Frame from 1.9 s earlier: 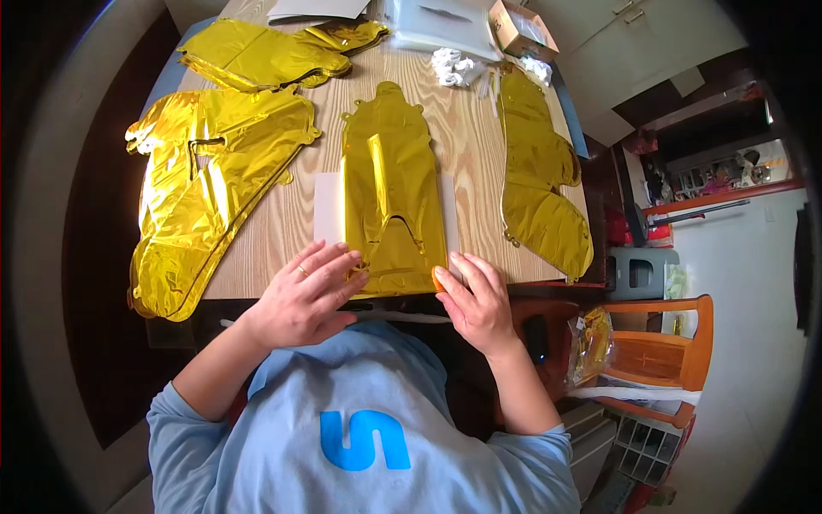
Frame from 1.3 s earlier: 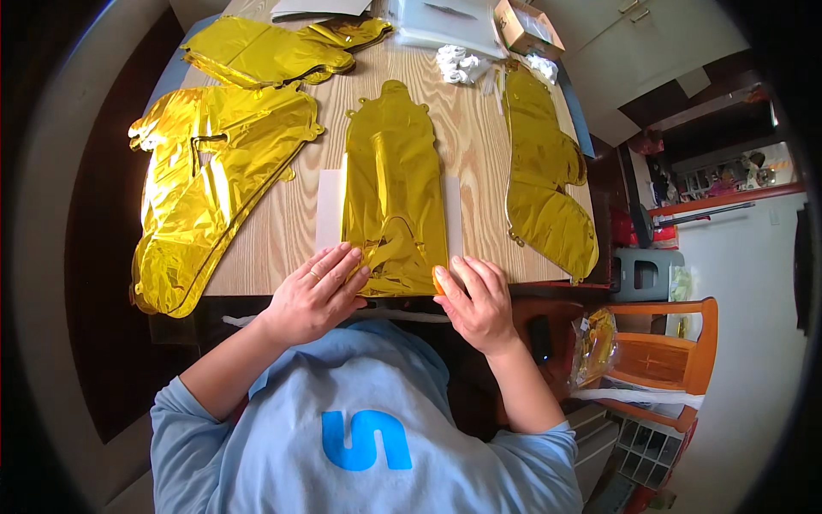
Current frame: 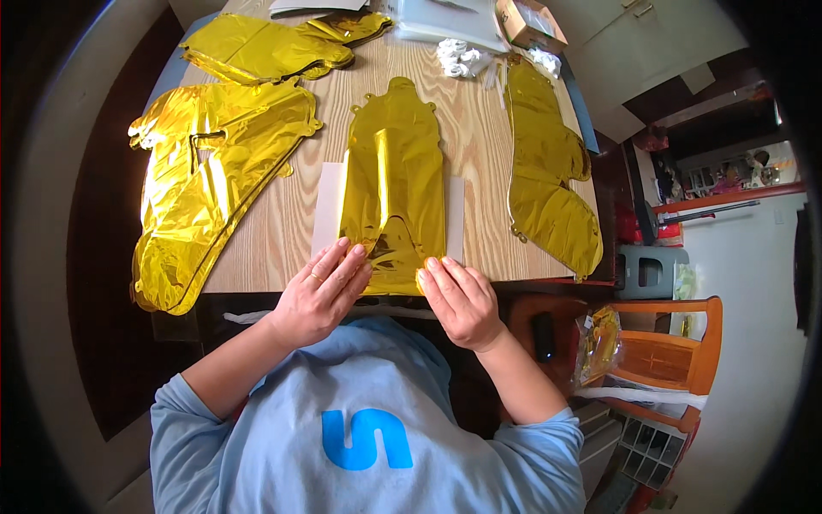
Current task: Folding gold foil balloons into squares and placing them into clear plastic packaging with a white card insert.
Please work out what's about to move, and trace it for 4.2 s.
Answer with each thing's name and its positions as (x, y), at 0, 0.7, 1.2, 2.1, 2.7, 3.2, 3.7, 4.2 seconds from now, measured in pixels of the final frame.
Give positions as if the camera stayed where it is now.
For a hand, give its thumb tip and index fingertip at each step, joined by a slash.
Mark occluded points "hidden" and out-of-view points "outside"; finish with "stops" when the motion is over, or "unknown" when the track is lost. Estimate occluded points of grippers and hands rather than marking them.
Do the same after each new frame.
gold foil balloon: (396, 190) (393, 170) (395, 172) (401, 162) (409, 166) stops
white card insert: (329, 212) (331, 191) (332, 195) (465, 214) stops
left hand: (351, 289)/(362, 265) (345, 263)/(362, 237) (335, 289)/(365, 259) (392, 256)/(426, 204) (394, 208)/(395, 143) (346, 221)/(352, 165) (343, 234)/(344, 177) (351, 237)/(369, 188)
right hand: (431, 289)/(426, 271) (446, 260)/(442, 241) (443, 286)/(446, 247) (380, 301)/(361, 264) (395, 301)/(363, 255) (360, 266)/(362, 215) stops

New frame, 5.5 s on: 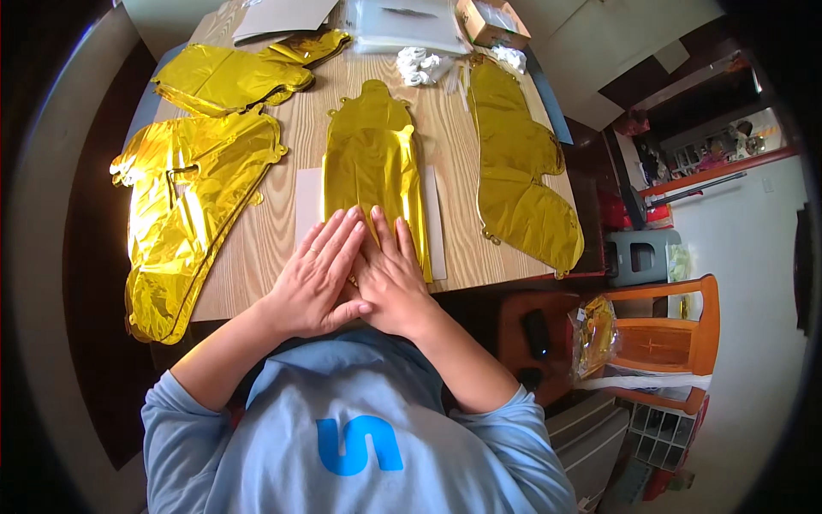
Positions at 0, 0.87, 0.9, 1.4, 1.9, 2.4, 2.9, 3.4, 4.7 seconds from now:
gold foil balloon: (372, 177) (372, 181) (371, 181) (375, 181) (373, 181) (383, 188) (381, 194) (388, 195) (353, 188)
white card insert: (310, 206) (310, 206) (310, 206) (310, 206) (310, 206) (308, 225) (310, 203) (312, 211) (418, 246)
left hand: (371, 306)/(359, 224) (406, 321)/(392, 242) (405, 323)/(392, 245) unknown
right hand: (343, 283)/(346, 223) (396, 264)/(412, 214) (398, 265)/(413, 215) (417, 172)/(426, 139) (440, 175)/(441, 156) (438, 181)/(447, 176) (470, 276)/(482, 285) (439, 293)/(431, 306) (462, 270)/(454, 267)

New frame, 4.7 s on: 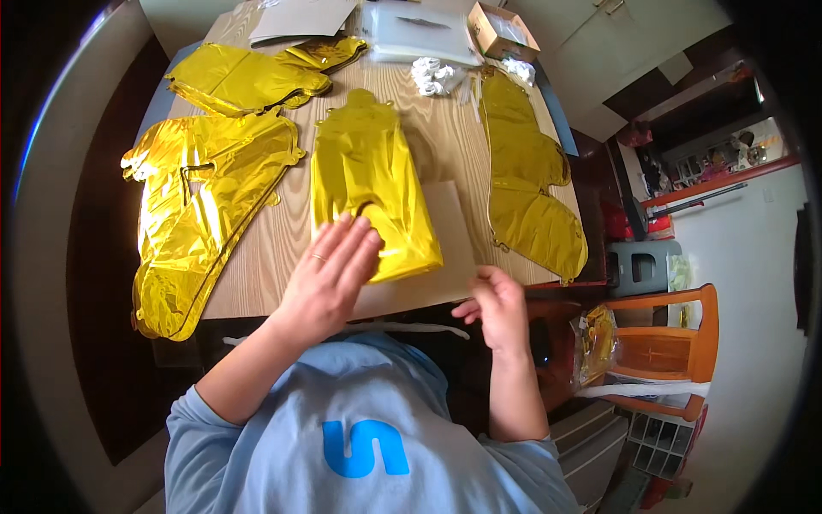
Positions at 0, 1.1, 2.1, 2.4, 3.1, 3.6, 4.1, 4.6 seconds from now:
gold foil balloon: (370, 193) (359, 220) (370, 294) (378, 304) (378, 308) (373, 327) (372, 313) (374, 318)
white card insert: (437, 251) (373, 333) (373, 399) (370, 410) stops
left hand: (359, 273)/(372, 233) (342, 337)/(341, 284) (334, 351)/(332, 324) (323, 331)/(319, 301) (325, 336)/(335, 298) (324, 351)/(321, 324) (324, 344)/(323, 294) (328, 344)/(332, 312)
right hand: (472, 276)/(464, 273) (393, 307)/(392, 260) (428, 331)/(427, 310) (421, 319)/(419, 310) (426, 342)/(421, 302) (431, 340)/(428, 285) (433, 319)/(447, 263) (431, 340)/(426, 313)

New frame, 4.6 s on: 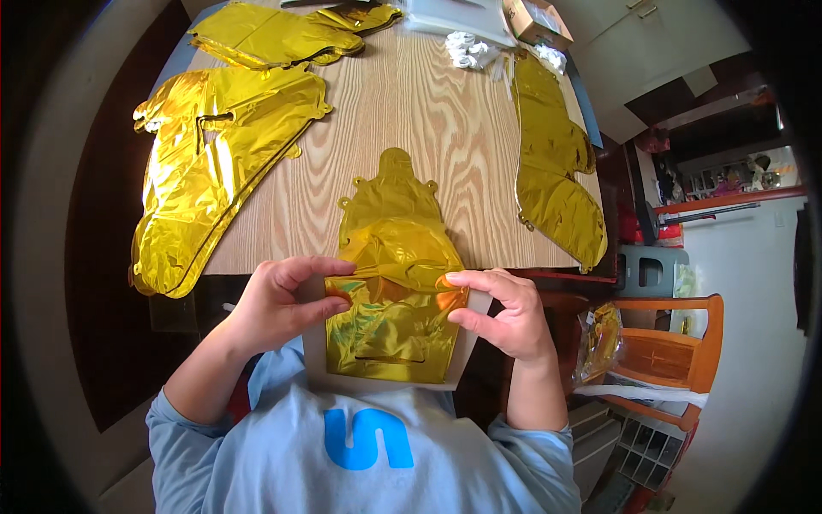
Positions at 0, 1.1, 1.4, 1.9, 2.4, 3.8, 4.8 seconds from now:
gold foil balloon: (394, 283) (391, 332) (378, 308) (394, 211) stops
white card insert: (385, 385) (462, 331) (458, 300) (401, 272) (397, 286) (403, 286) (395, 290)
left hand: (340, 307)/(348, 273) (390, 298)/(385, 282) (389, 258)/(375, 257) (393, 167)/(372, 164) (391, 175)/(385, 169) (361, 254)/(332, 208) (345, 241)/(333, 223)
right hand: (453, 311)/(451, 281) (452, 295)/(448, 279) (452, 353)/(445, 304) (460, 240)/(476, 208) (462, 263)/(469, 233) (456, 253)/(458, 236) (453, 244)/(455, 245)

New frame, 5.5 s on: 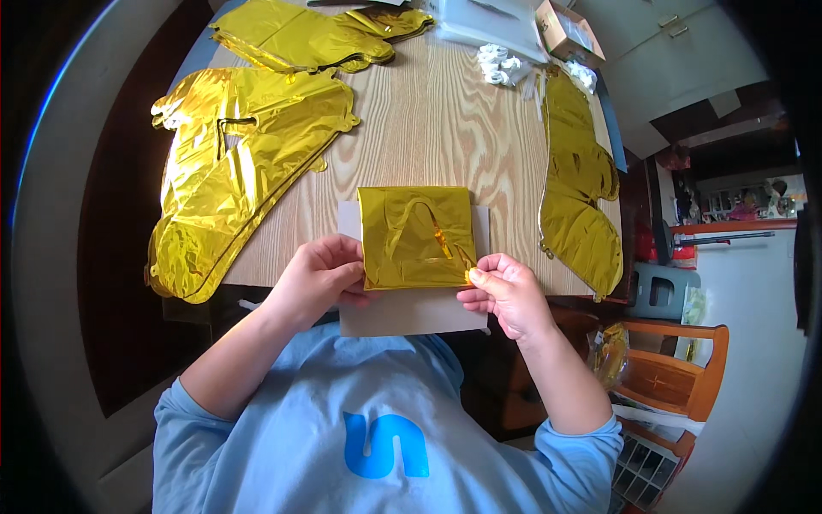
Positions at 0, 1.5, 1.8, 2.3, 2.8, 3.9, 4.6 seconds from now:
gold foil balloon: (416, 238) (417, 230) (415, 228) (412, 225) (404, 203) (404, 253) (388, 193)
left hand: (363, 265)/(369, 259) (368, 278)/(363, 275) (366, 265)/(361, 274) (356, 270)/(335, 274) (450, 260)/(459, 241) (449, 228)/(455, 222) (458, 229)/(472, 213)
right hand: (473, 268)/(473, 267) (476, 264)/(485, 261) (473, 262)/(482, 258) (473, 260)/(476, 251) (473, 263)/(471, 250) (471, 244)/(477, 235) (470, 260)/(464, 240)

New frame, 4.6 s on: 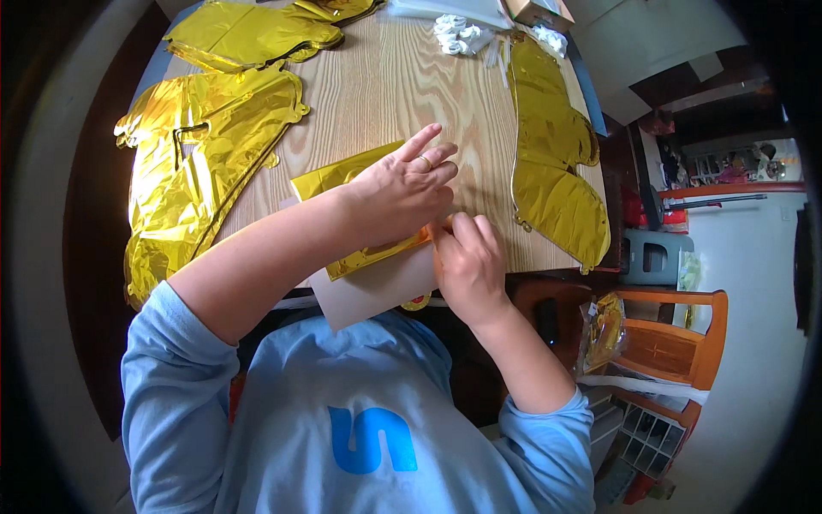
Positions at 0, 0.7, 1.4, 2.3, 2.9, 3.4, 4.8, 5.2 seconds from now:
gold foil balloon: (347, 180) (361, 196) (363, 208) (366, 210) (367, 208) (363, 210) (371, 204) hidden
white card insert: (379, 285) (431, 185) (392, 282) (445, 221) (441, 212) (445, 219) (402, 273) (405, 272)
left hand: (424, 210)/(438, 192) (401, 276)/(417, 243) (351, 322)/(357, 277) (344, 322)/(347, 283) (327, 265)/(336, 246) (403, 256)/(427, 189) (355, 297)/(374, 232) unknown
right hand: (440, 241)/(432, 221) (433, 243)/(432, 227) (431, 243)/(434, 228) (373, 322)/(353, 262) (370, 323)/(351, 264) (373, 320)/(353, 267) (444, 296)/(433, 299) (467, 266)/(453, 272)

